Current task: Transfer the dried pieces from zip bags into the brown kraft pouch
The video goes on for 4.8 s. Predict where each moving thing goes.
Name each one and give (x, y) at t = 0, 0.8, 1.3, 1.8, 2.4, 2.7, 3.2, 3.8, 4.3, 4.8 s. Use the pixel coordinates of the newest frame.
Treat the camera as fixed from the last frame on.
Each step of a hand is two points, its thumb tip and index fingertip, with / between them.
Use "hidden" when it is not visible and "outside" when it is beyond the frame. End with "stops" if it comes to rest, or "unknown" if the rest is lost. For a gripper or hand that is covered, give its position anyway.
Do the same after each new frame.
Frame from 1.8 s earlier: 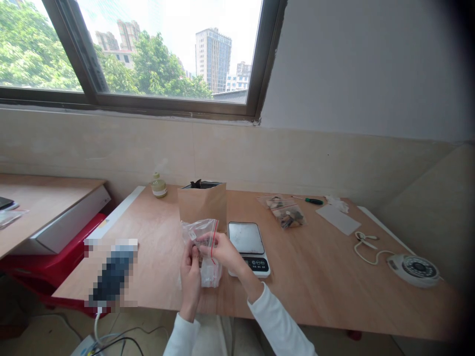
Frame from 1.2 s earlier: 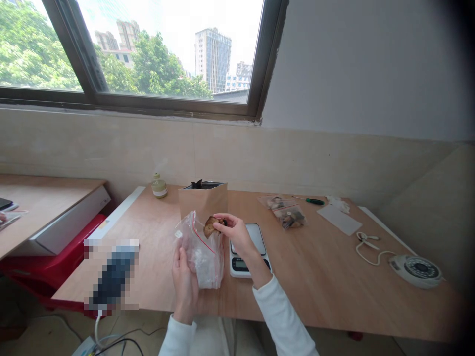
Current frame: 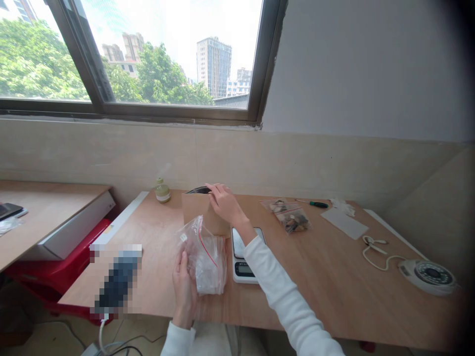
clear zip bag with red seal: (197, 245) (215, 249) (207, 259) (208, 260) (207, 267) stops
clear zip bag with red seal: (294, 220) (294, 220) (294, 220) (295, 217) (272, 270) (268, 276) (246, 269) (231, 262) (238, 259) (241, 261)
left hand: (187, 252)/(186, 242) (203, 253)/(201, 245) (197, 255)/(190, 248) (209, 257)/(207, 244) (238, 265)/(243, 256) (255, 289)/(248, 295) (247, 267)/(244, 275) (242, 263)/(241, 278) (237, 265)/(237, 280) unknown
right hand: (209, 195)/(203, 192) (221, 251)/(224, 238) unknown

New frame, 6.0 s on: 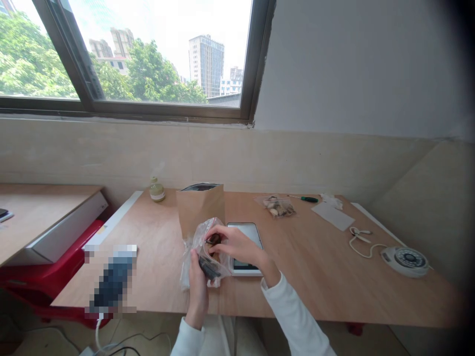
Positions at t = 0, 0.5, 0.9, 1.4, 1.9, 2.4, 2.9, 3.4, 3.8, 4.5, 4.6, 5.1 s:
clear zip bag with red seal: (211, 253) (190, 246) (186, 247) (191, 247) (193, 247) (192, 249) (183, 247) (181, 247) (185, 248) (187, 245) (186, 246) (186, 250)
bunch of dried brown slices: (215, 240) (198, 179) (196, 184) (198, 188) hidden hidden hidden hidden hidden hidden hidden hidden
bunch of dark curled dried slices: hidden hidden hidden hidden (192, 245) (195, 247) (192, 204) (206, 186) hidden hidden hidden hidden
bunch of dried brown slices: hidden hidden hidden hidden hidden hidden (185, 263) (183, 262) (187, 263) (196, 246) (200, 246) (204, 179)
left hand: (196, 250)/(207, 246) (178, 248)/(184, 239) (174, 249)/(180, 239) (177, 249)/(183, 238) (179, 250)/(192, 244) (179, 247)/(188, 237) (177, 249)/(177, 238) (174, 249)/(174, 237) (175, 249)/(176, 236) (175, 251)/(174, 240) (174, 252)/(173, 241) (167, 254)/(173, 241)
right hand: (213, 249)/(207, 243) (197, 180)/(192, 175) (195, 186)/(190, 180) (195, 189)/(190, 187) (200, 254)/(189, 249) (199, 263)/(188, 254) (196, 213)/(191, 199) (204, 187)/(201, 185) (201, 203)/(191, 207) (196, 253)/(192, 257) (195, 248)/(189, 252) (207, 177)/(203, 176)

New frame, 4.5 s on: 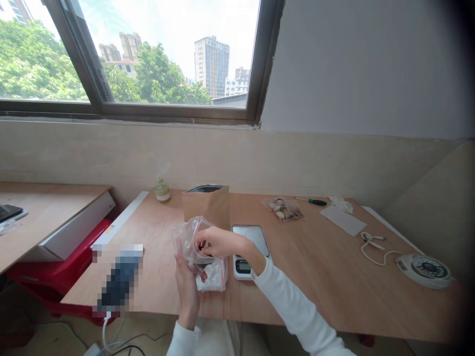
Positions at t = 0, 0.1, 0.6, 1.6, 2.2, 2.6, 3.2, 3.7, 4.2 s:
clear zip bag with red seal: (192, 247) (191, 248) (191, 252) (201, 254) (216, 245) (209, 253) (208, 262) stops
bunch of dried brown slices: (202, 248) (205, 249) (210, 181) hidden hidden hidden hidden hidden hidden
clear zip bag of dried slices: (287, 211) (287, 211) (287, 211) (287, 211) (287, 211) (289, 208) (303, 217) (278, 258) (243, 259)
left hand: (181, 254)/(179, 241) (180, 255)/(179, 242) (172, 256)/(178, 243) (185, 255)/(195, 253) (201, 252)/(197, 257) (197, 258)/(200, 255) (218, 261)/(217, 247) (254, 255)/(253, 240) (246, 253)/(243, 260)
right hand: (202, 256)/(197, 259) (200, 251)/(195, 254) (213, 179)/(209, 177) (200, 242)/(199, 233) (223, 234)/(223, 224) (275, 214)/(276, 209) (299, 218)/(301, 215) (300, 236)/(291, 233) (250, 249)/(247, 249)

